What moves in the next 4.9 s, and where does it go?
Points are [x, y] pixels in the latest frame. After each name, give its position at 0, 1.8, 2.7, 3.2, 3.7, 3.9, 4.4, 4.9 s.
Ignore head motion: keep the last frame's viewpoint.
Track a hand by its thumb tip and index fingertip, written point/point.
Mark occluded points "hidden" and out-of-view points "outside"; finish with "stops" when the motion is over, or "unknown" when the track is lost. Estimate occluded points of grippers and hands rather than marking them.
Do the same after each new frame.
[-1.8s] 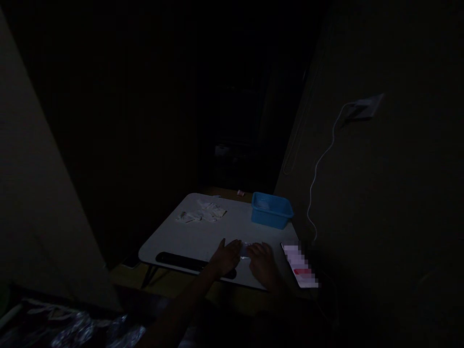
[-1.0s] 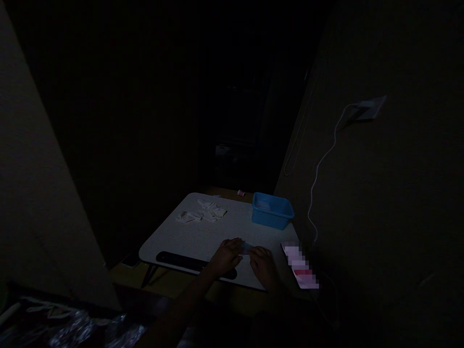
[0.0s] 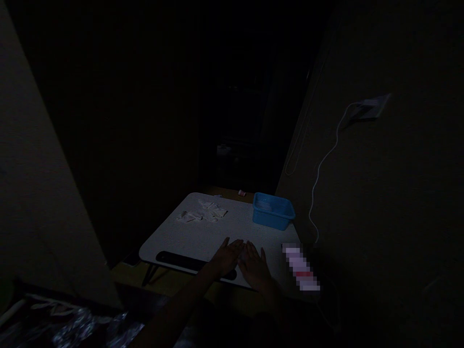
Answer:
right hand: [240, 259]/[242, 245] [253, 237]/[244, 234] [246, 248]/[244, 245] [245, 237]/[243, 238] [250, 234]/[247, 237] [249, 235]/[246, 237] [250, 236]/[248, 233] [250, 237]/[250, 231]

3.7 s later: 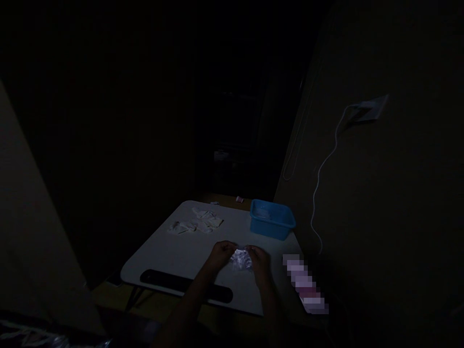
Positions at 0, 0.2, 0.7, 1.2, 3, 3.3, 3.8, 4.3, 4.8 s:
small clear plastic bag: [241, 258] [240, 260] [239, 256] [240, 256] [239, 257] [239, 261] [234, 271] [233, 263] [234, 263]
right hand: [248, 246]/[245, 249] [247, 247]/[244, 249] [248, 248]/[246, 245] [248, 249]/[248, 242] [248, 249]/[249, 240] [245, 251]/[242, 249] [240, 254]/[236, 254] [244, 252]/[241, 253] [245, 249]/[242, 245]

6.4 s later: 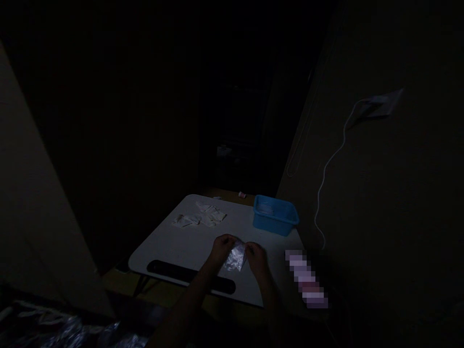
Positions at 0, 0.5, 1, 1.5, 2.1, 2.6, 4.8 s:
small clear plastic bag: [236, 256] [235, 254] [241, 256] [240, 255] [238, 257] [239, 259] [240, 247]

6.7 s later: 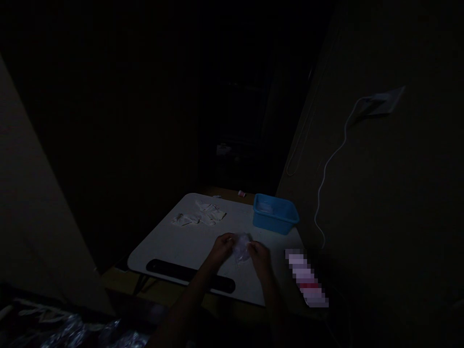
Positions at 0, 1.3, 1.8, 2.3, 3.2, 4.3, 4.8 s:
small clear plastic bag: [241, 247] [240, 254] [238, 253] [238, 257] [238, 254] [239, 260] [239, 253]

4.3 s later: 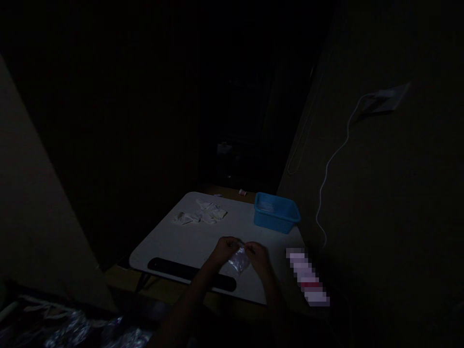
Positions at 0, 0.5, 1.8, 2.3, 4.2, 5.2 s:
small clear plastic bag: [240, 258] [240, 252] [240, 260] [239, 259] [245, 249] [245, 247]

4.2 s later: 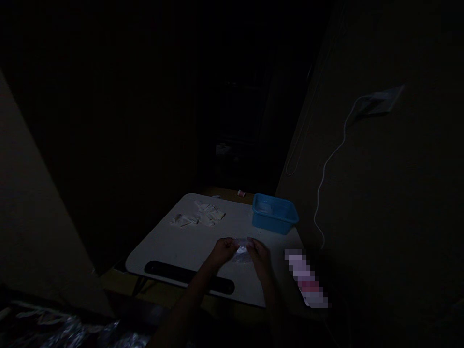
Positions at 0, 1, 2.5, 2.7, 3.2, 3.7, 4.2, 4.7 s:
small clear plastic bag: [243, 250] [243, 249] [242, 239] [242, 238] [242, 236] [241, 237] [244, 238] [241, 244]

